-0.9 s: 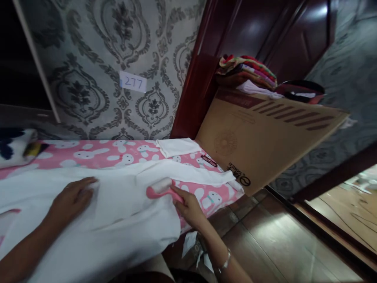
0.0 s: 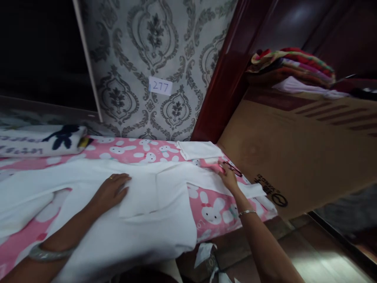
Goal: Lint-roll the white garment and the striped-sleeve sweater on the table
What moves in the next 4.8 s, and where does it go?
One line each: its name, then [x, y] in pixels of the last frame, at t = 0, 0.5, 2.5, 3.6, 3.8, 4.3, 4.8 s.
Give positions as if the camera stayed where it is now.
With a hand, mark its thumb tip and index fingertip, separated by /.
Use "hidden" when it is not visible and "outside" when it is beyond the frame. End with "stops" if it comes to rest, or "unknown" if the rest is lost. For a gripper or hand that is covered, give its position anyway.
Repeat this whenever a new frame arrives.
white long-sleeve garment: [135, 208] [135, 208] [119, 218] [127, 210] [134, 203] [135, 196] [136, 197]
left hand: [126, 188]/[130, 180] [129, 191]/[122, 193] outside [110, 173]/[112, 163] [119, 184]/[119, 170] stops
right hand: [218, 172]/[218, 162] [205, 172]/[204, 166] [155, 185]/[155, 181] [158, 179]/[155, 177] [180, 172]/[176, 168] [226, 176]/[225, 170] [240, 187]/[238, 182]

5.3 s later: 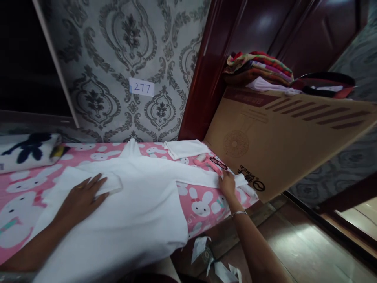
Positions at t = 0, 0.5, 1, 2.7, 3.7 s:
white long-sleeve garment: [121, 211] [121, 211] [121, 211] [124, 204] [122, 220]
pink lint roller: [207, 161] [205, 161] [163, 163] [235, 174] [172, 174]
right hand: [221, 177]/[222, 169] [210, 166]/[211, 162] [172, 166]/[171, 160] [239, 183]/[236, 184] [181, 178]/[179, 177]

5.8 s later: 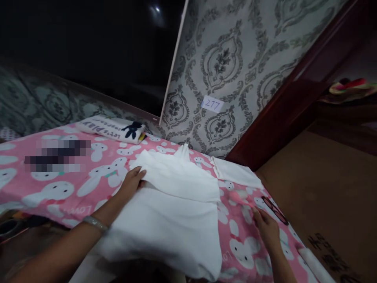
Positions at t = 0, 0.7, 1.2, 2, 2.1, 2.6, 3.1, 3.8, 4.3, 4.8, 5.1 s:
white long-sleeve garment: [170, 208] [165, 208] [170, 204] [175, 210] [176, 212] [171, 208] [166, 200] [169, 207] [169, 205] [167, 202] [169, 205]
pink lint roller: [243, 200] [255, 207] stops
left hand: [149, 171]/[145, 176] [197, 201]/[202, 193] [151, 177]/[150, 169] [218, 187]/[212, 188] [210, 194]/[210, 194] [154, 165]/[155, 161] [203, 211]/[201, 205] [162, 166]/[161, 161] [149, 157]/[148, 159] [147, 159]/[147, 155] [161, 147]/[163, 154]
right hand: [253, 206]/[251, 209] [186, 191]/[185, 184] [233, 203]/[228, 201] [301, 228]/[301, 219] [302, 229]/[300, 219] [320, 196]/[314, 188] [279, 152]/[270, 143] [300, 174]/[297, 168] [293, 173]/[290, 168] [298, 171]/[295, 165] [237, 141]/[233, 134]

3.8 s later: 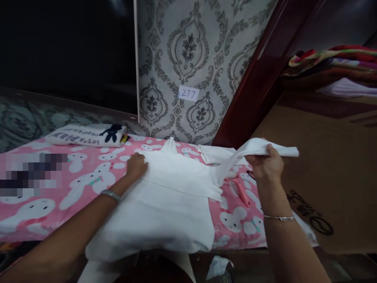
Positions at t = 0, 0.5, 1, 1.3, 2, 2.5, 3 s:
left hand: [148, 164]/[147, 160] [134, 158]/[133, 160] [132, 160]/[131, 156] [142, 146]/[146, 152] [135, 171]/[136, 167] [130, 161]/[129, 164] [131, 160]/[129, 163]
right hand: [267, 145]/[264, 140] [262, 145]/[259, 142] [266, 143]/[263, 138] [208, 125]/[205, 120] [200, 178]/[202, 171] [202, 172]/[203, 172] [206, 171]/[205, 173]

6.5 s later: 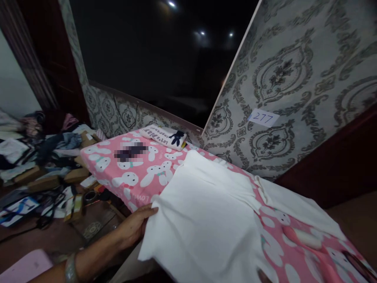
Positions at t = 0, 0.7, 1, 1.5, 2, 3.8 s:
white long-sleeve garment: [206, 214] [213, 205] [214, 205] [217, 216] [213, 211] [219, 206]
left hand: [162, 210]/[165, 208] [174, 195]/[171, 194] [178, 202]/[176, 194] [172, 201]/[172, 187] [171, 198]/[159, 208] [206, 164]/[203, 167]

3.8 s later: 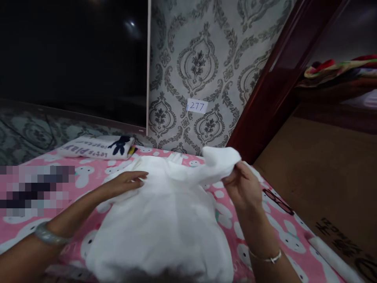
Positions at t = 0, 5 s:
white long-sleeve garment: [164, 216] [160, 203]
left hand: [149, 171]/[150, 174] [122, 190]/[109, 197]
right hand: [233, 160]/[234, 163] [214, 202]/[218, 210]

